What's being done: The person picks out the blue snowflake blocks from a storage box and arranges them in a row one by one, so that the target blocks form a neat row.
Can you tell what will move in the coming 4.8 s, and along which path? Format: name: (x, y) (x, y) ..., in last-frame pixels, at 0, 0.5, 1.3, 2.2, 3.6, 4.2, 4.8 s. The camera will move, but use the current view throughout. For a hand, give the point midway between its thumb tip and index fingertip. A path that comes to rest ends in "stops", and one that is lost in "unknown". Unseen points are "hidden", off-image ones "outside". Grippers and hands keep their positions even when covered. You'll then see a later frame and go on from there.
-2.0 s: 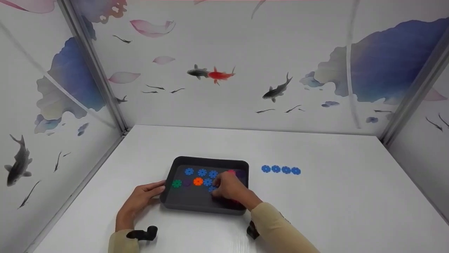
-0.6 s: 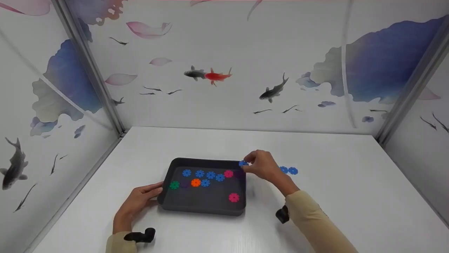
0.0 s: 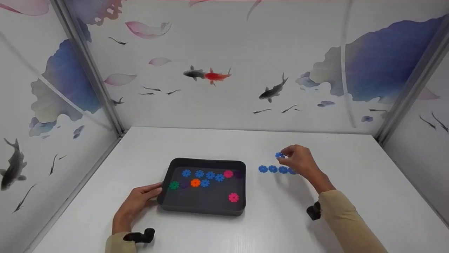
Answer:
blue snowflake block: (279, 155) (298, 161) (303, 171) hidden (302, 172) stops
right hand: (282, 157) (301, 163) (304, 173) (275, 156) (223, 174) (221, 176) (222, 177)

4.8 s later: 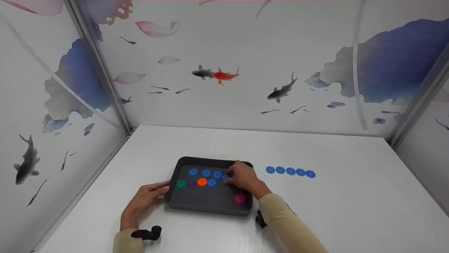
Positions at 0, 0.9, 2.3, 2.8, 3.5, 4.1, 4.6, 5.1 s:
blue snowflake block: (226, 177) (226, 179) (231, 173) (250, 164) (284, 164) (308, 167) (320, 172) (322, 175)
right hand: (229, 177) (229, 179) (234, 173) (252, 165) (286, 165) (309, 168) (322, 174) (323, 176)

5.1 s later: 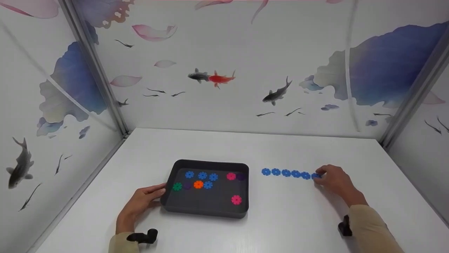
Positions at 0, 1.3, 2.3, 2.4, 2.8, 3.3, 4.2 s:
right hand: (318, 177) (268, 158) (218, 174) (217, 176) (213, 181) (211, 184) (211, 186)

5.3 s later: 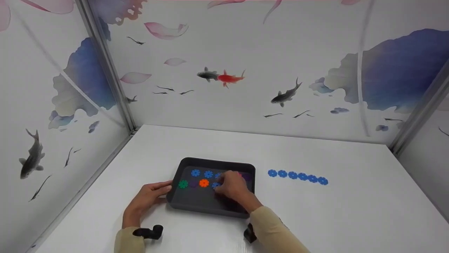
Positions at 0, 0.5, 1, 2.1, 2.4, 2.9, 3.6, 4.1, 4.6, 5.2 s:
blue snowflake block: (216, 186) (227, 179) (248, 173) (304, 173) (319, 173) (333, 178) (333, 182) hidden hidden (334, 182)
right hand: (220, 186) (231, 179) (251, 174) (308, 174) (320, 175) (335, 179) (336, 182) (331, 177) (301, 159) (263, 157)

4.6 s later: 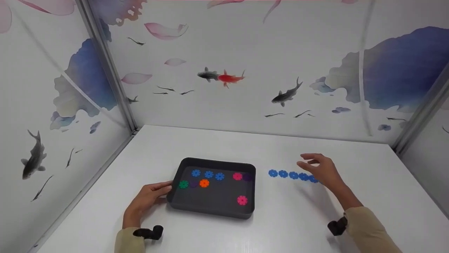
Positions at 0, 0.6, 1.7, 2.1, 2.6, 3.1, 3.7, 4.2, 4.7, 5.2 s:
right hand: (302, 159) (263, 158) (227, 170) (225, 173) (223, 176) (223, 176) (222, 177) (222, 181) (222, 179) (229, 172)

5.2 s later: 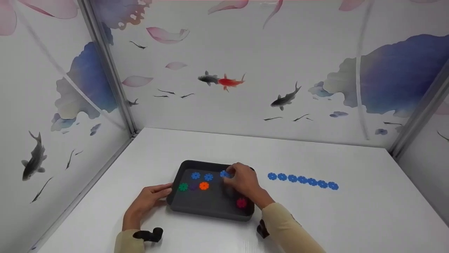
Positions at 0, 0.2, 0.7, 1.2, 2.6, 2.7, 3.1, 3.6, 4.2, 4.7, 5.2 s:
blue snowflake block: (224, 174) (231, 173) (248, 171) (274, 168) (339, 179) (341, 180) (344, 186) stops
right hand: (229, 175) (236, 175) (252, 174) (278, 171) (341, 182) (342, 183) (347, 188) (346, 189) (343, 182) (320, 162) (284, 156)

